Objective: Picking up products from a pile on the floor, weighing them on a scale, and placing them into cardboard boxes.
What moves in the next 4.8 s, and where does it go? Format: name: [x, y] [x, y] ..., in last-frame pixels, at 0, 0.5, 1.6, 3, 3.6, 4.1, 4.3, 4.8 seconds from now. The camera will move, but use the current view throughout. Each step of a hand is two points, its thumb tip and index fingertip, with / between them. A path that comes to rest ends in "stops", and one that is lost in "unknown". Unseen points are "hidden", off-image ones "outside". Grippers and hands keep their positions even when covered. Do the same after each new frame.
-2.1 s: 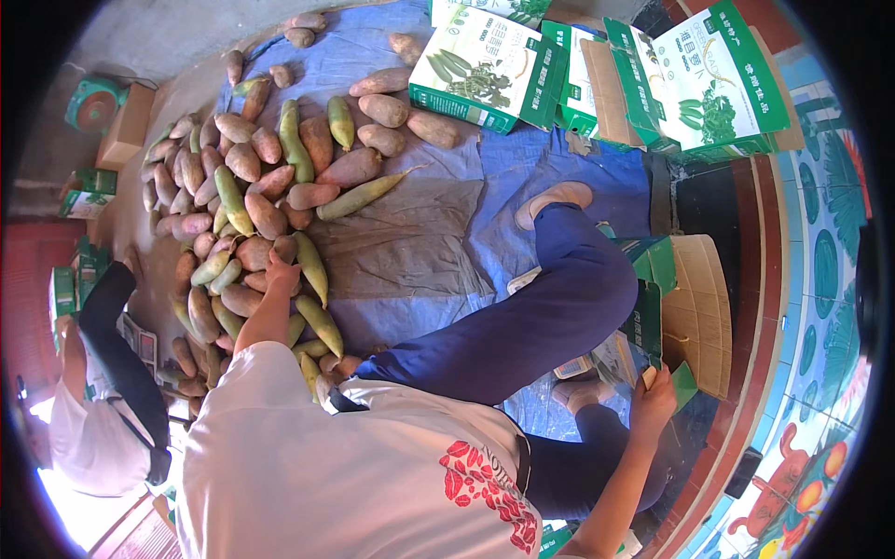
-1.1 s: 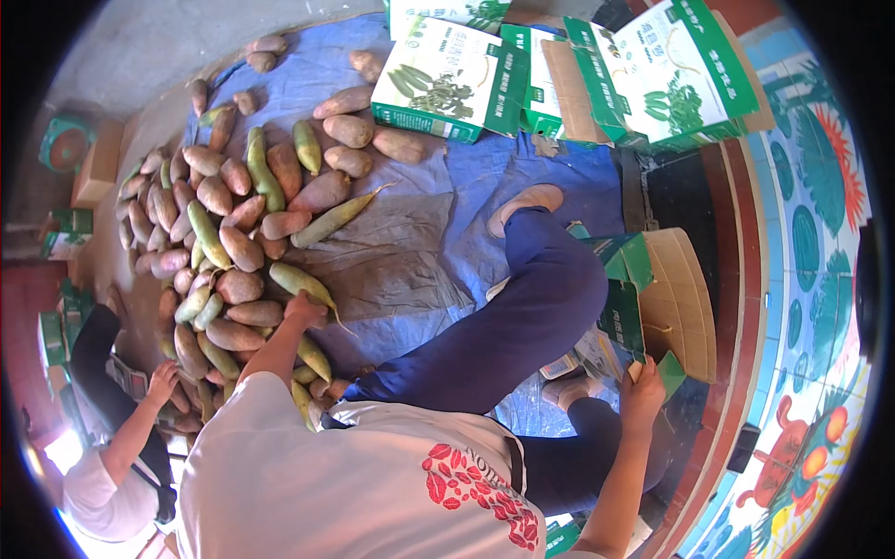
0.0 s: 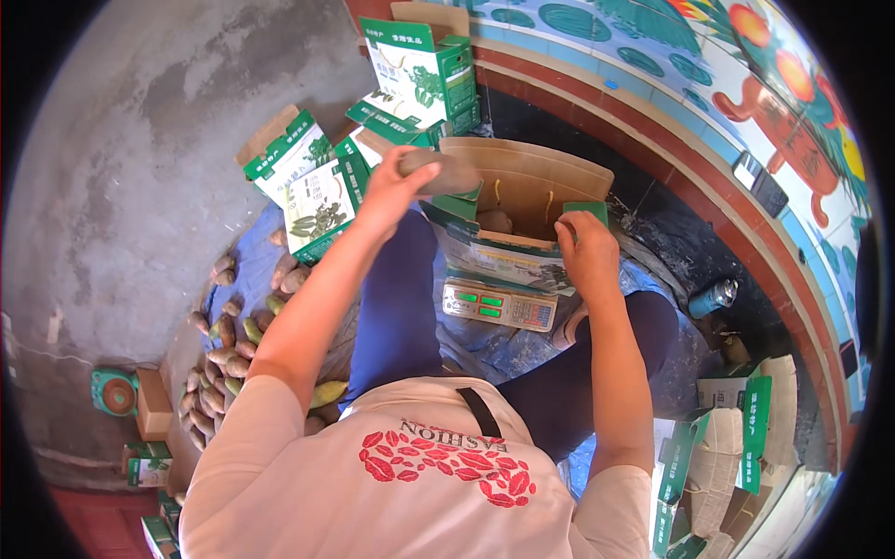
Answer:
left hand: [439, 168]/[424, 151] [440, 171]/[422, 137] [346, 405]/[347, 406] [339, 330]/[339, 326] [351, 320]/[353, 320] [344, 322]/[346, 319] [343, 323]/[345, 321] [340, 330]/[342, 328]
right hand: [564, 227]/[569, 225] [587, 211]/[588, 213] [595, 207]/[600, 210] [628, 321]/[629, 327] [628, 390]/[628, 393] [606, 412]/[607, 412] [607, 410]/[607, 411] [617, 409]/[617, 410]

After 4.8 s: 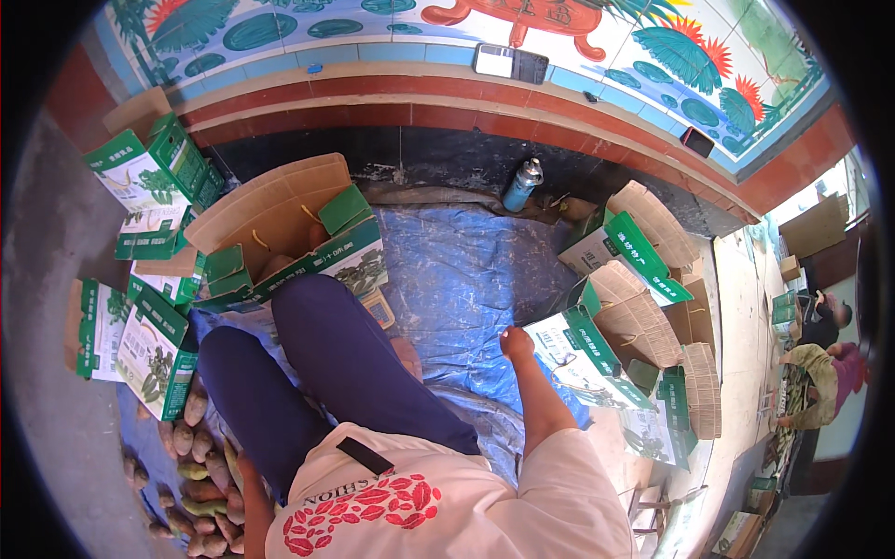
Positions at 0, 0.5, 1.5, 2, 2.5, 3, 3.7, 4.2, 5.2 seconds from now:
green and white cardboard box: [601, 340] [605, 339] [608, 348] [616, 364] [615, 368] [627, 367] stops
left hand: [246, 451]/[246, 448] [252, 452]/[251, 449] [260, 440]/[260, 438] [269, 413]/[269, 411] [258, 435]/[258, 435] [219, 438]/[220, 434] [190, 404]/[187, 396] [165, 392]/[159, 384] [240, 311]/[232, 299]
right hand: [507, 336]/[509, 335] [529, 332]/[528, 325] [535, 355]/[541, 350] [541, 379]/[546, 380] [522, 362]/[527, 361] [492, 340]/[494, 339] [516, 368]/[522, 368] [496, 304]/[501, 307] [316, 180]/[318, 179]

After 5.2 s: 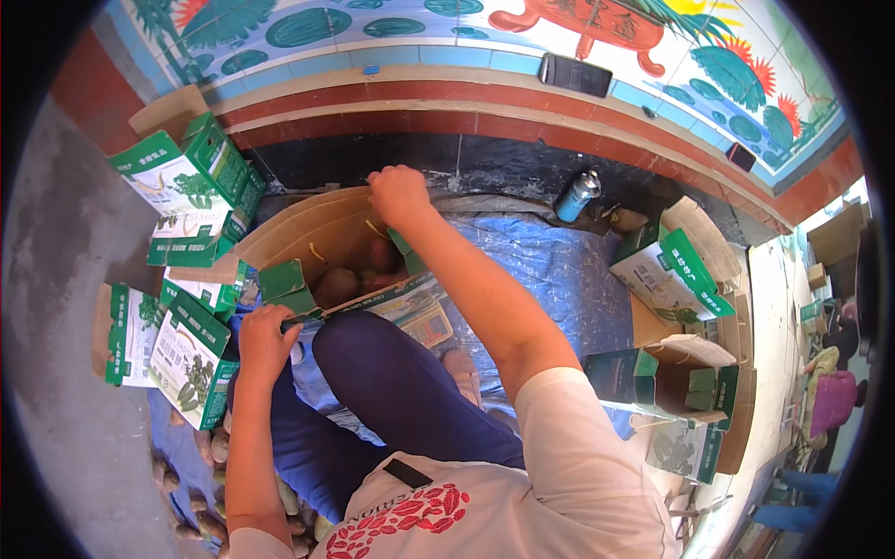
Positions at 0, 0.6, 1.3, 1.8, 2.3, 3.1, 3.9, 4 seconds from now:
green and white cardboard box: [340, 263] [401, 266] [589, 299] [597, 301] stops
green and white cardboard box: [675, 266] [675, 266] [675, 266] [675, 266] [680, 263] [677, 287] [707, 191] [709, 179]
left hand: [301, 330]/[293, 318] [321, 302]/[311, 299] [555, 223]/[550, 217] [324, 279]/[325, 265] [243, 317]/[234, 297] unknown
right hand: [381, 191]/[382, 189] [468, 240]/[479, 242] [639, 319]/[643, 324] [649, 298]/[659, 303] [674, 275]/[693, 256] [670, 303]/[678, 296] [756, 231]/[755, 236] [761, 225]/[759, 226]

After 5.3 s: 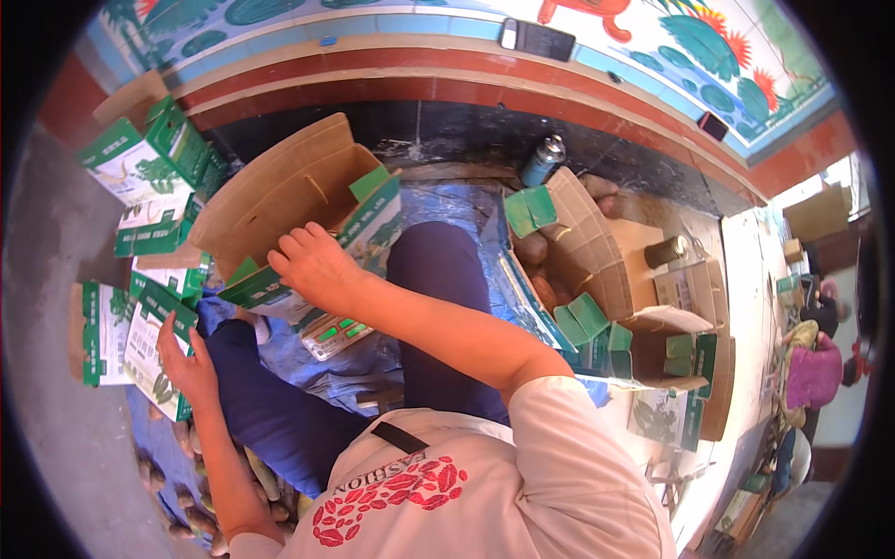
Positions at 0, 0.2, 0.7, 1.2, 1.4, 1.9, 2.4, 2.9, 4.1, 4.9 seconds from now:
green and white cardboard box: [650, 352] [650, 352] [650, 352] [650, 352] [645, 351] [645, 382] [646, 379] [649, 378] [654, 325] [647, 366]
left hand: [190, 331]/[174, 314] [191, 327]/[174, 310] [199, 312]/[186, 294] [198, 311]/[187, 295] [198, 311]/[187, 296] [199, 312]/[190, 297] [201, 310]/[195, 297] [200, 312]/[195, 300] [202, 314]/[198, 305] [203, 312]/[200, 304]
right hand: [297, 274]/[294, 263] [381, 257]/[378, 232] [600, 325]/[602, 327] [580, 356]/[582, 355] [581, 368]/[582, 365] [599, 425]/[599, 425] [593, 410]/[599, 408] [629, 370]/[637, 370] [655, 354]/[654, 334] [656, 394]/[668, 382]

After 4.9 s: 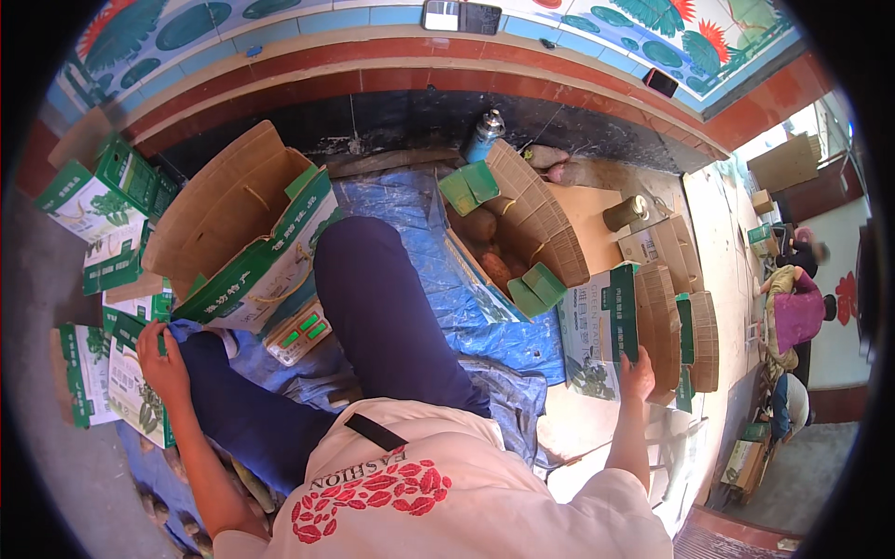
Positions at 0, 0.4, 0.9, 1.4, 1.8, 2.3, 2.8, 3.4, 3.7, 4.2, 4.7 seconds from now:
green and white cardboard box: [510, 233] [510, 233] [510, 233] [510, 233] [505, 235] [524, 242] [577, 276] [547, 291] [547, 291] hidden hidden
left hand: [166, 333]/[163, 326] [165, 335]/[162, 328] [168, 331]/[165, 325] [167, 333]/[165, 327] [166, 337]/[163, 332] [166, 340]/[164, 335] [165, 339]/[162, 333] [166, 352]/[161, 347] [166, 395]/[152, 389] [320, 492]/[311, 491] [374, 503]/[355, 499]
right hand: [632, 359]/[643, 345] [628, 349]/[632, 347] [642, 347]/[644, 346] [582, 257]/[598, 243] [559, 228]/[571, 224] [582, 244]/[588, 246] [620, 305]/[625, 313] [558, 209]/[566, 197] [362, 185]/[357, 170] [304, 225]/[282, 209] [306, 212]/[301, 195]

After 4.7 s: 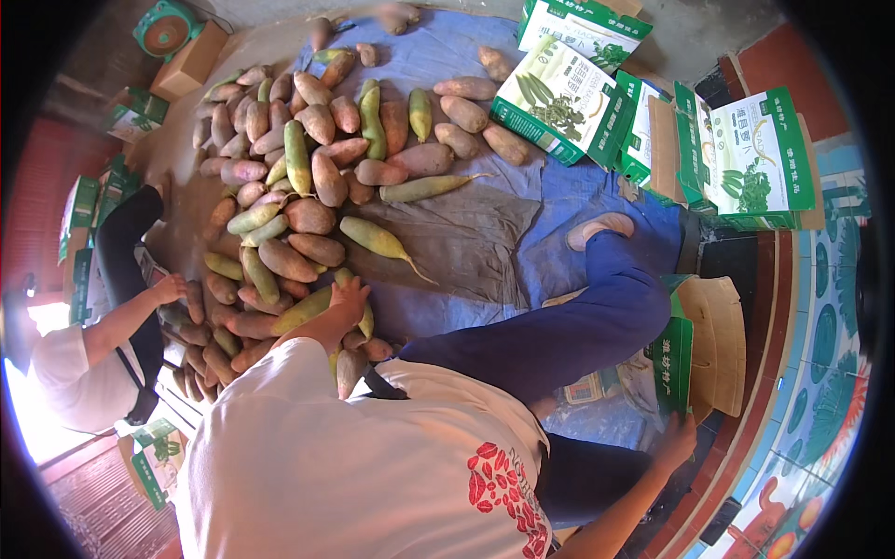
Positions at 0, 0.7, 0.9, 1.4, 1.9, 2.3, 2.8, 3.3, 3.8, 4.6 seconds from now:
green radish: [358, 306] [352, 289] [351, 284] [475, 216] [728, 326] [673, 356] hidden hidden hidden hidden
green radish with long root: [373, 238] [373, 238] [373, 238] [373, 238] [373, 238] [373, 238] [373, 238] [373, 238] [363, 241] [553, 192]
left hand: [359, 314]/[368, 291] [370, 334]/[376, 327] [373, 315]/[380, 307] [460, 197]/[456, 181] [733, 271]/[730, 268] [685, 344]/[684, 342] [663, 274]/[670, 267] [400, 264]/[407, 256] [405, 279]/[404, 273] [532, 143]/[528, 169]
right hand: [679, 416]/[689, 415] [680, 416]/[689, 416] [677, 416]/[688, 412] [658, 409]/[663, 404] [657, 397]/[663, 395] [655, 395]/[661, 391] [662, 395]/[669, 394] [672, 399]/[677, 398] [669, 402]/[678, 399] [664, 391]/[668, 391]

